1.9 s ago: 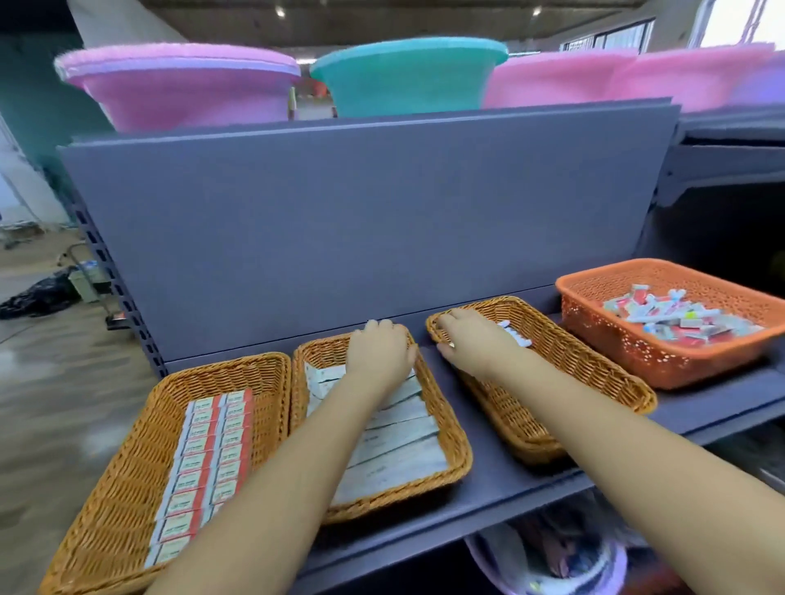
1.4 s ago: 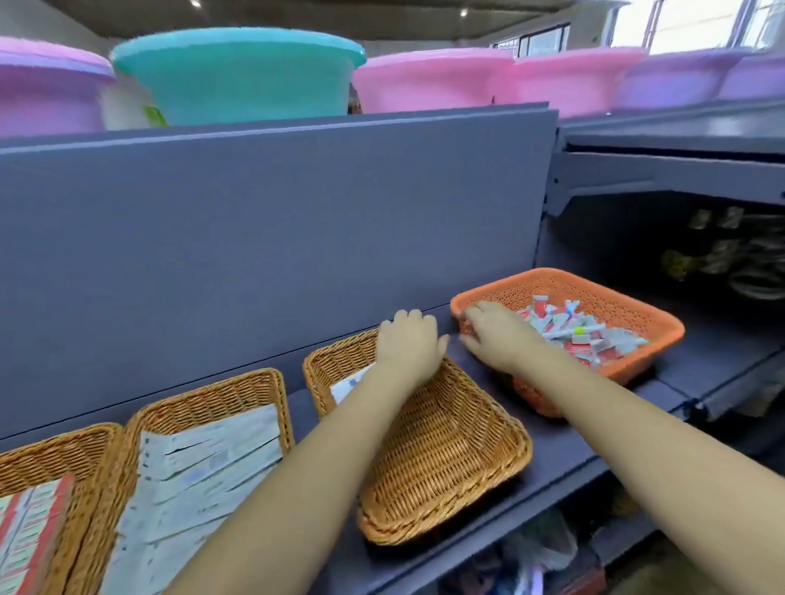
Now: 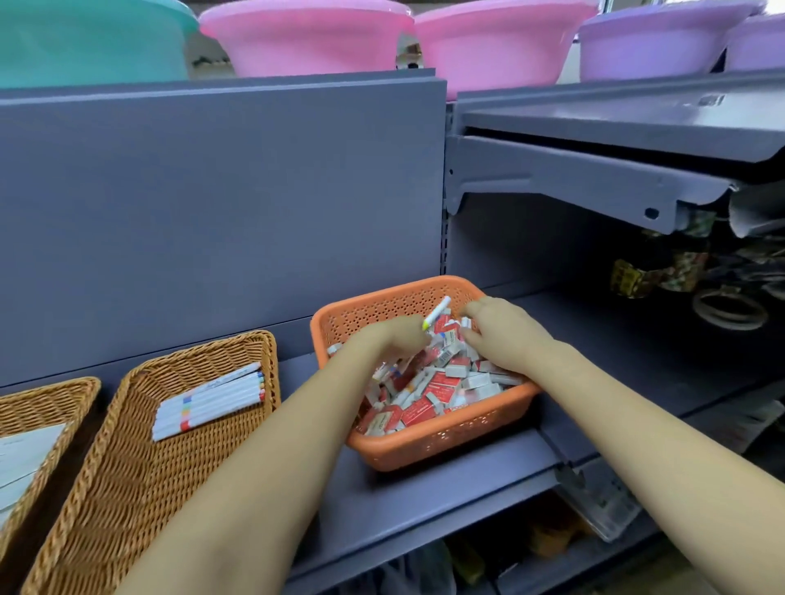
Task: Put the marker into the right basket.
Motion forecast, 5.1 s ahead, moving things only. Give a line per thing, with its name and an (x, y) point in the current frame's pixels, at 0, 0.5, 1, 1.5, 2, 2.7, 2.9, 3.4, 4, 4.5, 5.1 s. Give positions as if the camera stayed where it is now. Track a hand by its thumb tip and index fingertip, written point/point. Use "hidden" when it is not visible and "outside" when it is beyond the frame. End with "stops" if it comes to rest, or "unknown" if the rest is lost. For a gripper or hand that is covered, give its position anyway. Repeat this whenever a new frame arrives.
white marker with blue band: hidden (442, 324) (427, 326) (418, 322) (395, 315) outside outside outside outside (16, 376) (79, 463)
white marker with yellow band: (435, 314) (438, 336) (428, 343) (410, 327) (390, 306) (92, 328) (48, 360) (86, 385) (95, 368) (105, 376) (103, 377)
white marker with orange band: hidden hidden hidden hidden (405, 296) (137, 305) (107, 343) (121, 353) (136, 363) (136, 367) (136, 370)
left hand: (422, 340)/(420, 353) (439, 350)/(417, 354) (412, 362)/(399, 363) (412, 342)/(404, 349) (398, 325)/(392, 326) (140, 338)/(129, 347) (85, 377)/(67, 377) (94, 396)/(98, 380) (103, 384)/(104, 371) (112, 385)/(111, 371) (110, 385)/(105, 375)
right hand: (460, 322)/(460, 309) (463, 325)/(463, 317) (459, 321)/(461, 316) (460, 320)/(462, 314) (434, 332)/(438, 332) (224, 335)/(236, 328) (161, 365)/(176, 358) (120, 395)/(135, 370) (143, 373)/(135, 373) (195, 339)/(184, 343) (181, 438)/(179, 429)

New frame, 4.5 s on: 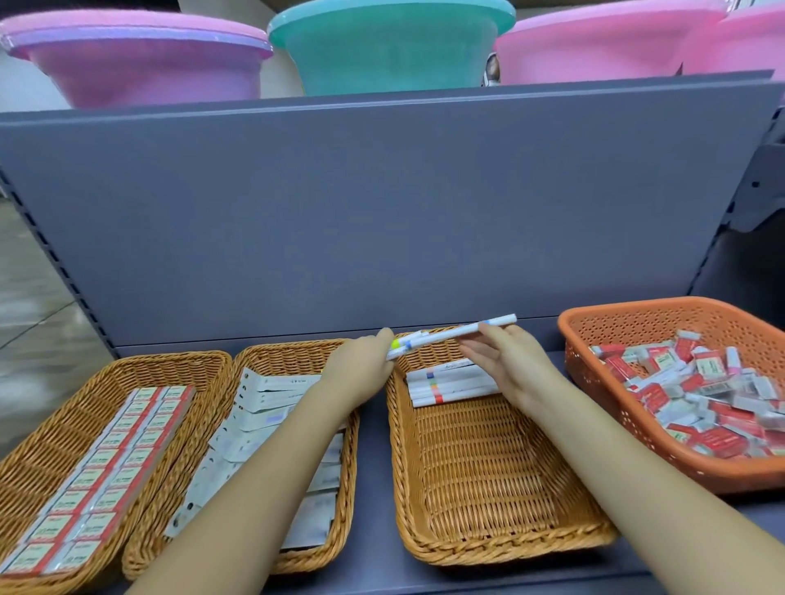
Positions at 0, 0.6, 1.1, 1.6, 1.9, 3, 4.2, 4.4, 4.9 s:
white marker with blue band: (460, 330) (447, 414) (440, 403) (456, 403) stops
white marker with yellow band: (402, 341) (398, 341) (405, 344) (422, 350) (432, 343) (444, 411) (452, 407) stops
white marker with orange band: (413, 337) (409, 340) hidden hidden hidden (411, 343) (453, 342) (507, 342) (448, 418)
left hand: (393, 350)/(388, 337) (391, 349)/(383, 339) (396, 349)/(391, 338) (406, 350)/(402, 340) (408, 351)/(404, 337) (396, 348)/(389, 340) (408, 353)/(400, 347) (405, 355)/(397, 349) (410, 351)/(401, 348)
right hand: (477, 322)/(471, 323) (445, 409)/(434, 400) (437, 395)/(435, 384) (423, 349)/(423, 345) (441, 341)/(437, 338) (447, 406)/(443, 396) (472, 328)/(466, 332) (502, 301)/(496, 309) (452, 419)/(442, 407)

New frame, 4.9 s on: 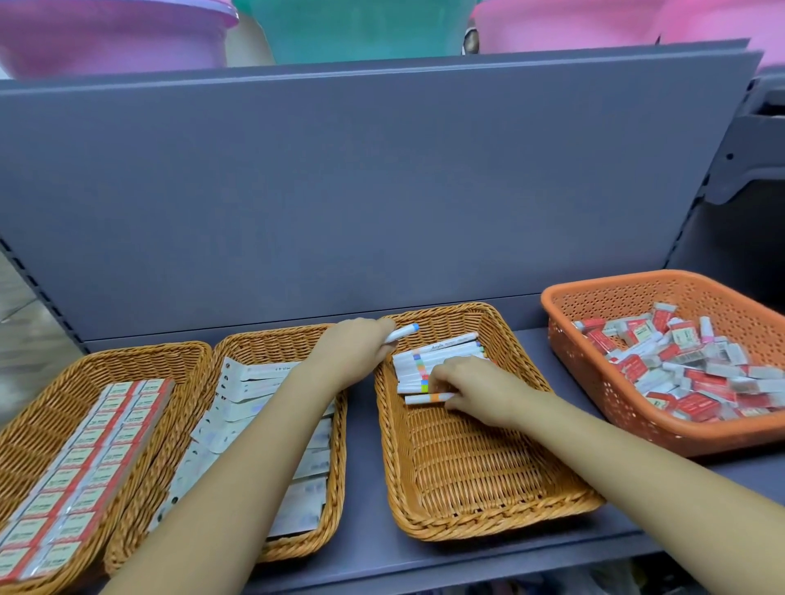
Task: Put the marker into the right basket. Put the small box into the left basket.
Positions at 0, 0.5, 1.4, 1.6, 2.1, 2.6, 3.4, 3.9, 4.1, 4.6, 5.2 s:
white marker with orange band: (435, 397) (455, 395) stops
white marker with blue band: (400, 332) (407, 339) (441, 354) (443, 396) (436, 413) (460, 409) stops
small red and white eraser box: hidden hidden hidden hidden hidden hidden hidden hidden hidden (629, 326) (677, 309)
small red and white eraser box: hidden hidden hidden hidden hidden hidden hidden hidden hidden (667, 310) (749, 308)
left hand: (395, 333)/(386, 331) (400, 337)/(389, 339) (399, 351)/(394, 347) (395, 347)/(388, 344) (420, 353)/(413, 349) (460, 366)/(449, 347) (627, 327)/(603, 318) (600, 342)/(601, 328) (602, 340)/(603, 321) (635, 338)/(629, 321) (678, 328)/(673, 299)
right hand: (440, 398)/(429, 387) (427, 358)/(429, 341) (474, 344)/(469, 340) (474, 383)/(468, 379) (459, 396)/(460, 387) (478, 357)/(477, 340) (664, 338)/(644, 329) (636, 328)/(640, 326) (642, 326)/(624, 318) (665, 313)/(672, 308) (741, 325)/(737, 290)

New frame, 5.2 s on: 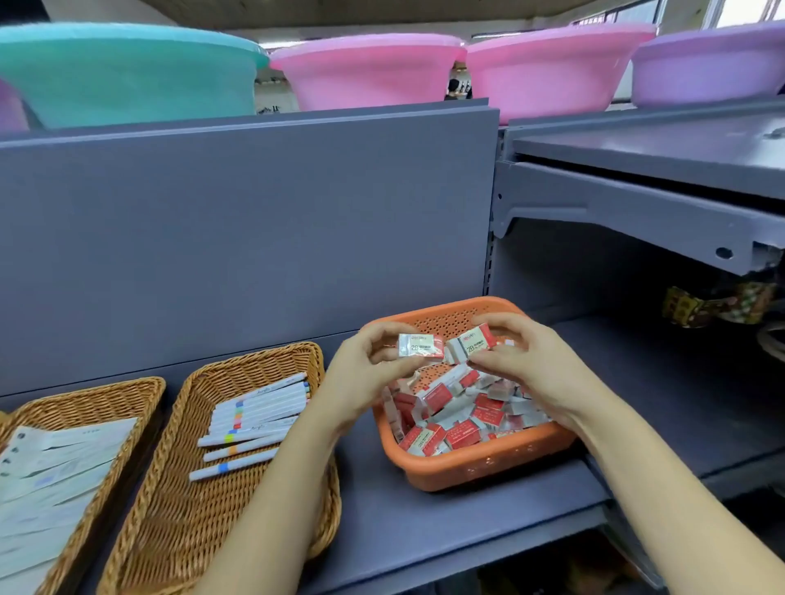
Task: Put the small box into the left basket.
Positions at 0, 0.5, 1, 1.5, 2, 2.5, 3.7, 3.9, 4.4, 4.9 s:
small red and white eraser box: (421, 346) (259, 426) outside outside outside outside hidden hidden outside outside
small red and white eraser box: (472, 342) (323, 411) outside outside outside outside outside outside stops
left hand: (422, 364)/(417, 337) (265, 438)/(258, 408) outside outside outside outside outside outside (50, 429)/(59, 413) (247, 386)/(241, 380)
right hand: (467, 358)/(466, 325) (312, 433)/(324, 405) outside outside outside outside outside outside (78, 428)/(111, 405) (271, 382)/(293, 368)

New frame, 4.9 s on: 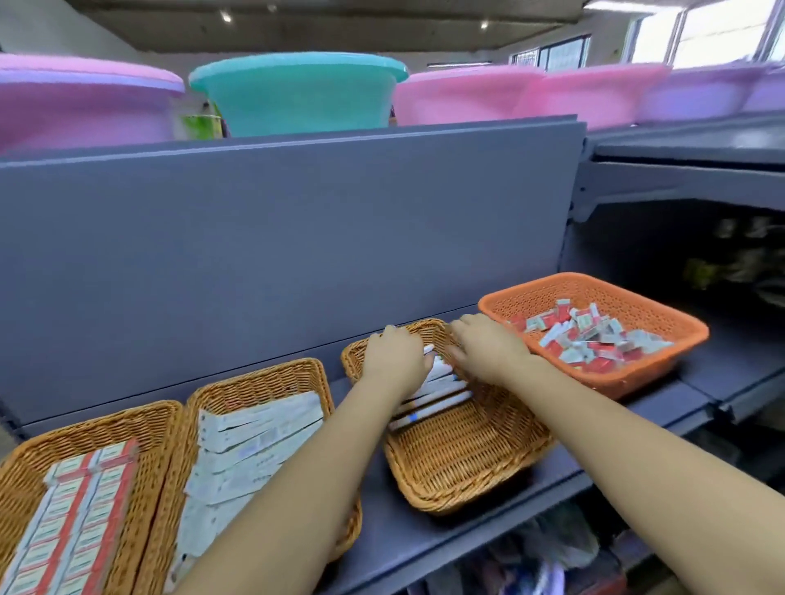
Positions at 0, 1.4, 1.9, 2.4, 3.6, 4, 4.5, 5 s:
small red and white eraser box: hidden hidden (541, 311) (548, 275) (379, 342) (308, 362) (177, 409) (36, 473)
small red and white eraser box: hidden hidden (541, 313) (566, 274) (413, 348) (351, 358) (231, 390) (120, 444)
left hand: (429, 346)/(408, 346) (522, 330)/(518, 317) (526, 316)/(522, 307) (544, 293)/(540, 273) (368, 339)/(379, 333) (313, 372)/(311, 352) (190, 413)/(186, 397) (66, 475)/(66, 458)
right hand: (446, 341)/(453, 331) (555, 313)/(541, 311) (555, 307)/(541, 302) (573, 282)/(563, 265) (417, 331)/(413, 335) (352, 369)/(347, 350) (221, 398)/(223, 380) (88, 456)/(109, 429)

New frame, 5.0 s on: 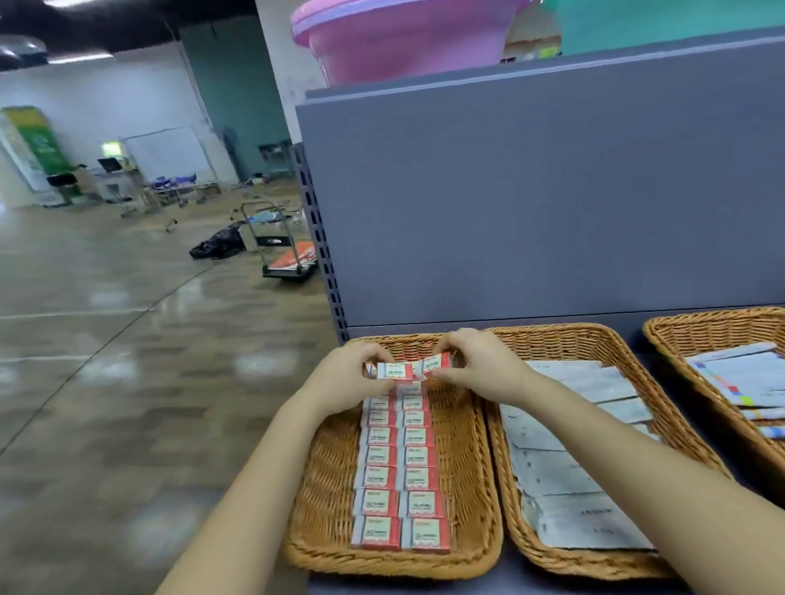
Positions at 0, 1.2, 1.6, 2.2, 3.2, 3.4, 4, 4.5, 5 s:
small red and white eraser box: (433, 363) (412, 375) (411, 366) (411, 366) hidden hidden hidden hidden hidden
left hand: (403, 378)/(398, 363) (386, 373)/(384, 359) (402, 356)/(395, 346) (591, 337)/(569, 322) outside outside outside outside outside
right hand: (423, 367)/(428, 348) (407, 378)/(406, 364) (415, 352)/(417, 342) (613, 336)/(618, 324) outside outside outside outside outside

